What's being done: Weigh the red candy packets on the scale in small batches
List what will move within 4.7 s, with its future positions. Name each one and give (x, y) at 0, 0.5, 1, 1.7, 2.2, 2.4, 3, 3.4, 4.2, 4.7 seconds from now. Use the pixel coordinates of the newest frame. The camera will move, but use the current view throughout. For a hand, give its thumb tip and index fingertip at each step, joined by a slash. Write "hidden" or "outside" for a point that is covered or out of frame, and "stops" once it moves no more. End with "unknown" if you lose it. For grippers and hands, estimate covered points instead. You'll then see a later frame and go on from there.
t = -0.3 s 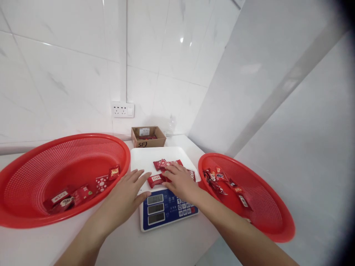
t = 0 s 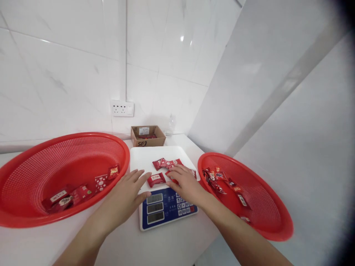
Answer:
left hand: (148, 191)/(150, 174) (148, 191)/(151, 175) (147, 192)/(151, 176) (146, 194)/(151, 178) (146, 196)/(152, 179) (148, 195)/(153, 179) stops
right hand: (166, 183)/(164, 176) (160, 181)/(158, 174) (168, 173)/(166, 167) (173, 181)/(175, 169) (173, 178)/(174, 170) (170, 176)/(170, 165) (173, 170)/(170, 161) (186, 181)/(179, 173) (182, 175)/(178, 170) (173, 183)/(170, 173)

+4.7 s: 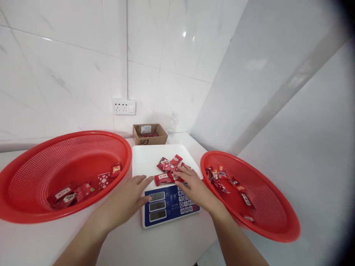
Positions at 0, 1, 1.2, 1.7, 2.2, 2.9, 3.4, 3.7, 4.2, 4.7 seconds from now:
red candy packet with white label: (163, 178) (163, 178) (163, 178) (163, 178) (163, 178) (164, 175) outside outside outside outside
left hand: (151, 195)/(156, 179) (150, 195)/(155, 178) (150, 195)/(155, 178) (154, 185)/(154, 173) (169, 182)/(167, 173) (168, 180)/(167, 177) (169, 265)/outside outside outside outside
right hand: (175, 182)/(172, 172) (188, 186)/(185, 177) (196, 183)/(194, 182) (216, 196)/(214, 188) (218, 198)/(215, 188) (218, 198)/(215, 189) (197, 235)/(191, 222) outside (177, 262)/outside outside

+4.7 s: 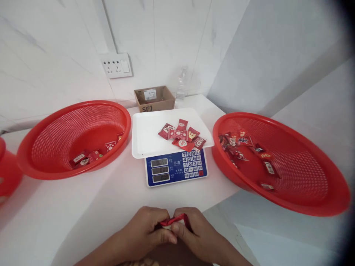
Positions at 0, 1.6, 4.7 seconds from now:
red plastic basket: (75, 140) (10, 155) hidden
red candy packet with white label: (173, 222) (174, 200) hidden
bunch of red candy packets: (182, 134) (182, 134) (201, 136)
left hand: (177, 237)/(161, 236) (80, 146)/(71, 136) (210, 149)/(203, 129)
right hand: (170, 222)/(177, 236) (174, 196)/(178, 206) unknown

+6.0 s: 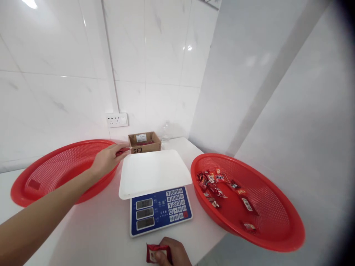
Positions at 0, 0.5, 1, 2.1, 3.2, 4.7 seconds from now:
red plastic basket with sticker: (65, 170) (58, 179) (50, 188) stops
red candy packet with white label: hidden hidden (157, 242) (149, 175) stops
bunch of red candy packets: (122, 151) (65, 192) stops
handful of red candy packets: hidden hidden hidden (210, 193) (231, 204) (163, 171)

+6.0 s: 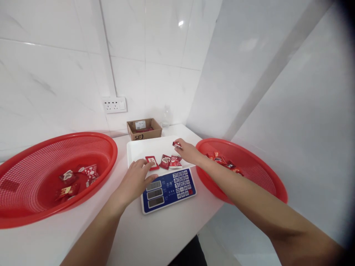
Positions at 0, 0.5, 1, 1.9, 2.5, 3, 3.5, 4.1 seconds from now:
red candy packet: (177, 145) (160, 153) stops
red candy packet with dark lettering: hidden hidden (218, 159) (212, 158) (169, 154) (166, 156) stops
left hand: (156, 173)/(156, 164) (153, 172)/(153, 160) (154, 172)/(153, 160) (154, 174)/(154, 162) (159, 178)/(160, 168) (153, 170)/(154, 160) (136, 156)/(135, 149) (149, 162)/(148, 153)
right hand: (175, 148)/(173, 144) (181, 149)/(178, 139) (218, 166)/(218, 162) (217, 163)/(210, 155) (170, 157)/(165, 149) (175, 172)/(169, 164) (216, 187)/(213, 177) (216, 183)/(214, 175)

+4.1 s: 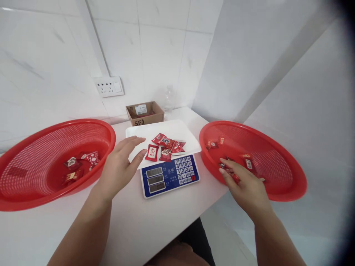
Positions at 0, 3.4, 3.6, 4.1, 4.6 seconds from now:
red candy packet with white label: (152, 152) hidden (145, 144) (148, 148) (148, 148)
handful of red candy packets: (172, 151) (175, 147) (179, 146) (181, 147) (181, 147)
red candy packet with dark lettering: (166, 142) hidden hidden (128, 121) (63, 166)
left hand: (144, 150)/(143, 139) (180, 156)/(175, 138) (175, 150)/(171, 144) (134, 124)/(131, 122) (154, 161)/(152, 139)
right hand: (222, 171)/(219, 162) (178, 198)/(174, 198) stops

